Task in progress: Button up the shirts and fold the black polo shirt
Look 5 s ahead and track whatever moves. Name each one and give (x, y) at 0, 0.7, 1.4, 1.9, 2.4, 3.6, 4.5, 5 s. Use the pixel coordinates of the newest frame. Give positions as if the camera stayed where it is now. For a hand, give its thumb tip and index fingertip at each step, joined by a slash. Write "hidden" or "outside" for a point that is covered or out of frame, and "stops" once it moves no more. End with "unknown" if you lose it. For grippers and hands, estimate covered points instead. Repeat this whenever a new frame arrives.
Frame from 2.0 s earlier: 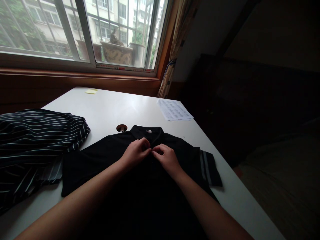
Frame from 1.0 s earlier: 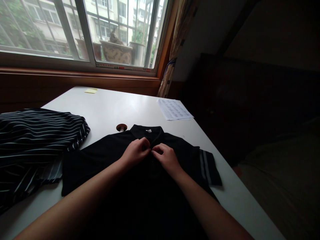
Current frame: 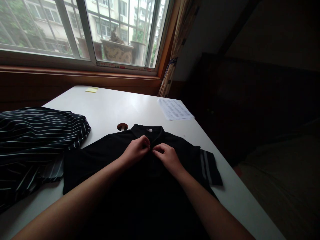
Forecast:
black polo shirt: (146, 182) (147, 182) (146, 182) (146, 182) (146, 183) (146, 183) (146, 184) (146, 189)
left hand: (149, 148)/(150, 146) (149, 148)/(148, 147) (147, 149)/(148, 147) (147, 149)/(148, 147) (147, 149)/(148, 147) (146, 148)/(147, 147) (144, 148)/(146, 143) (138, 155)/(141, 145)
right hand: (154, 151)/(153, 151) (154, 150)/(154, 152) (153, 150)/(153, 152) (153, 150)/(152, 151) (153, 150)/(152, 152) (154, 149)/(153, 152) (165, 147)/(163, 144) (165, 155)/(164, 148)

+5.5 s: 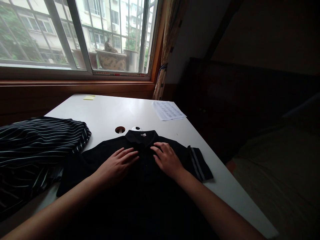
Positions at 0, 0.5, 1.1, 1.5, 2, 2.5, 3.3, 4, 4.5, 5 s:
black polo shirt: (141, 187) (140, 184) (140, 176) stops
left hand: (129, 166)/(141, 158) (137, 167)/(146, 161) (136, 165)/(146, 156) (135, 166)/(147, 162) (137, 173)/(149, 169) (135, 173)/(148, 170) (139, 179)/(150, 177) (139, 169)/(148, 159) (138, 165)/(146, 157) (137, 165)/(145, 156)
right hand: (156, 156)/(151, 148) (151, 150)/(148, 146) (153, 147)/(152, 143) (152, 148)/(152, 144) (152, 149)/(152, 145) (152, 149)/(152, 144) (152, 149)/(152, 144) (153, 148)/(152, 143) (152, 149)/(152, 144) (149, 154)/(145, 152)

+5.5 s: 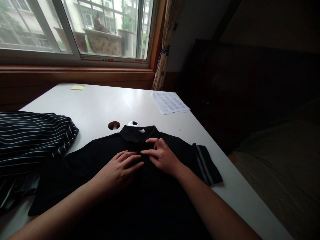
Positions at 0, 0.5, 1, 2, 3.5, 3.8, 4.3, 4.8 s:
left hand: (132, 172)/(145, 165) (132, 173)/(146, 165) (132, 171)/(144, 164) (132, 170)/(143, 163) (130, 183)/(128, 193) (130, 183)/(128, 191) (131, 178)/(136, 184) (128, 176)/(132, 184)
right hand: (151, 156)/(141, 153) (155, 151)/(148, 150) (154, 151)/(148, 152) (151, 155)/(142, 150) (152, 151)/(147, 148) stops

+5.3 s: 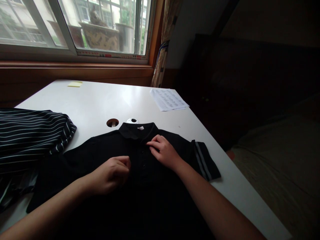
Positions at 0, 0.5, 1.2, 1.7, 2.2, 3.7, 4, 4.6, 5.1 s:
left hand: (124, 178)/(120, 187) (127, 172)/(130, 178) (132, 175)/(146, 171) (135, 173)/(147, 162) (132, 168)/(145, 157) (129, 165)/(141, 159) (129, 165)/(139, 159) (129, 163)/(138, 155) (136, 143)/(144, 136)
right hand: (152, 148)/(146, 145) (151, 148)/(146, 145) (152, 147)/(145, 135) (152, 147)/(145, 137) (152, 147)/(146, 138) (153, 147)/(147, 139) (153, 147)/(147, 139) (157, 144)/(151, 141) (158, 145)/(152, 145)

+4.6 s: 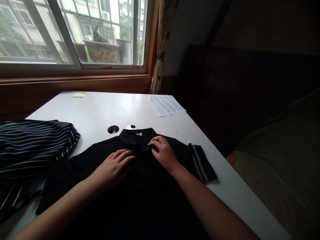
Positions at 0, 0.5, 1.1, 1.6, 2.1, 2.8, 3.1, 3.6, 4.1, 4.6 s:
left hand: (128, 167)/(136, 159) (134, 148)/(142, 141) (136, 146)/(136, 145) (135, 147)/(141, 145) (136, 147)/(139, 147) (135, 149)/(137, 147) (139, 147)/(141, 146) (142, 149)/(143, 147) stops
right hand: (154, 148)/(148, 146) (155, 149)/(149, 149) (156, 150)/(151, 151) (157, 148)/(152, 149) (152, 149)/(151, 149) (152, 149)/(153, 137) (152, 147)/(156, 135) (151, 149)/(151, 136) (148, 149)/(150, 137) (147, 150)/(148, 139)

